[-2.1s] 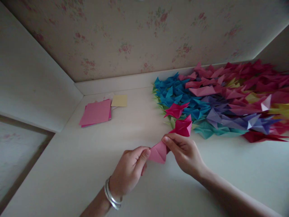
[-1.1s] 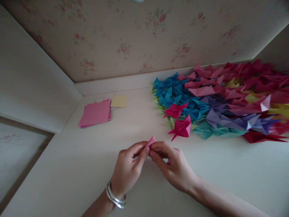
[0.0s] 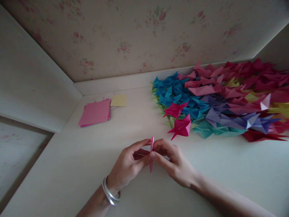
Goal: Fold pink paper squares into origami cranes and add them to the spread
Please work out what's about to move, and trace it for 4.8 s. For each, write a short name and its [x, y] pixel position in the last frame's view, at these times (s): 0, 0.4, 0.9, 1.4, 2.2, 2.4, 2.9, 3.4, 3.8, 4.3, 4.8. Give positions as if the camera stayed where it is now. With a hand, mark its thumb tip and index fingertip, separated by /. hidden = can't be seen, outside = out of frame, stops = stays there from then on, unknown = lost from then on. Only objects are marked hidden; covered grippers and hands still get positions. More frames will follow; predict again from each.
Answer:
pink folded origami paper: [152, 153] [151, 153] [154, 148] [156, 151] [161, 157] [160, 161] [158, 162] [151, 157] [155, 152] [155, 150] [151, 149]
left hand: [154, 157]/[154, 140] [153, 154]/[154, 139] [151, 153]/[155, 141] [152, 157]/[157, 140] [152, 160]/[157, 145] [150, 148]/[153, 143] [151, 150]/[152, 150] [146, 147]/[146, 144] [149, 150]/[151, 149] [151, 156]/[154, 149] [142, 146]/[147, 145]
right hand: [152, 152]/[151, 154] [153, 148]/[151, 153] [159, 152]/[153, 147] [160, 154]/[150, 144] [163, 154]/[153, 146] [158, 153]/[151, 151] [156, 154]/[149, 151] [153, 148]/[151, 157] [156, 143]/[153, 145] [160, 143]/[155, 142] [158, 158]/[150, 148]

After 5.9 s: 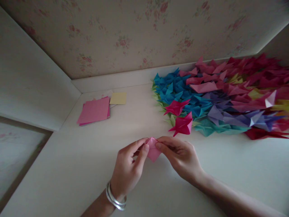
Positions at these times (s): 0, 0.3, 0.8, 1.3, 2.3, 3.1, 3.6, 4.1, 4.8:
left hand: [149, 147]/[152, 140] [148, 145]/[151, 140] [145, 143]/[145, 138] [151, 159]/[152, 140] [150, 150]/[155, 156] [154, 153]/[154, 153] [155, 153]/[153, 141] [156, 154]/[154, 142] [158, 153]/[155, 142]
right hand: [156, 144]/[153, 146] [155, 146]/[151, 148] [154, 146]/[154, 145] [162, 141]/[158, 142] [160, 152]/[160, 160] [159, 150]/[161, 152] [158, 146]/[160, 149] [159, 144]/[157, 156] [158, 142]/[156, 149]

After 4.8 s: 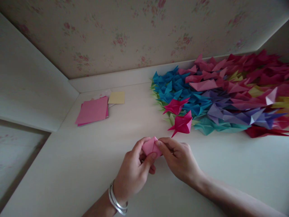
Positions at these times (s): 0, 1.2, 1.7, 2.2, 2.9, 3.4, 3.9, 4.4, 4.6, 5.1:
pink folded origami paper: [152, 148] [151, 152] [153, 152] [154, 154] [151, 150] [154, 150] [153, 148] [152, 150] stops
left hand: [157, 153]/[154, 142] [156, 152]/[156, 154] [146, 149]/[153, 146] [145, 149]/[151, 145] [147, 149]/[151, 146] [144, 148]/[150, 144] [143, 145]/[146, 145] [141, 146]/[142, 141] [144, 147]/[143, 140] [143, 149]/[143, 143]
right hand: [157, 142]/[155, 149] [155, 147]/[152, 153] [159, 146]/[153, 145] [165, 150]/[162, 152] [163, 147]/[153, 144] [160, 145]/[156, 151] [157, 145]/[152, 150] [160, 146]/[157, 144] stops

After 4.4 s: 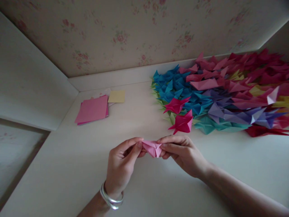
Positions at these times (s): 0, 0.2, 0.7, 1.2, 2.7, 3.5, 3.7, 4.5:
pink folded origami paper: [153, 149] [154, 149] [155, 150] [153, 148] [150, 144] [155, 148] [154, 149] [155, 154]
left hand: [141, 145]/[142, 140] [144, 146]/[144, 139] [143, 148]/[143, 142] [143, 145]/[144, 139] [153, 147]/[156, 150] [154, 151]/[155, 164] [153, 153]/[156, 163] [153, 154]/[157, 162]
right hand: [160, 145]/[157, 143] [162, 144]/[159, 143] [163, 145]/[159, 145] [163, 146]/[161, 147] [158, 145]/[154, 147] [155, 143]/[153, 149] [154, 145]/[151, 151] [156, 146]/[153, 153]

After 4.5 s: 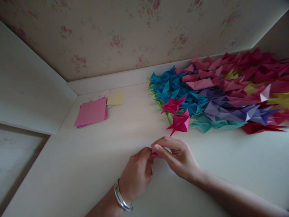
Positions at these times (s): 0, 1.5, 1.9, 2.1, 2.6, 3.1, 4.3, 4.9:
pink folded origami paper: [154, 154] [150, 142] [150, 146] [151, 147] [150, 142] [147, 134] [178, 115] [215, 88]
left hand: [152, 154]/[156, 162] [143, 142]/[144, 138] [143, 146]/[145, 145] [146, 149]/[149, 146] [137, 138]/[140, 141] [133, 135]/[133, 139] [139, 136]/[140, 136] [145, 140]/[146, 141]
right hand: [154, 146]/[151, 152] [159, 141]/[152, 141] [155, 146]/[150, 146] [155, 145]/[150, 149] [161, 137]/[159, 141] [166, 130]/[163, 136] [199, 112]/[195, 111] [234, 83]/[235, 84]

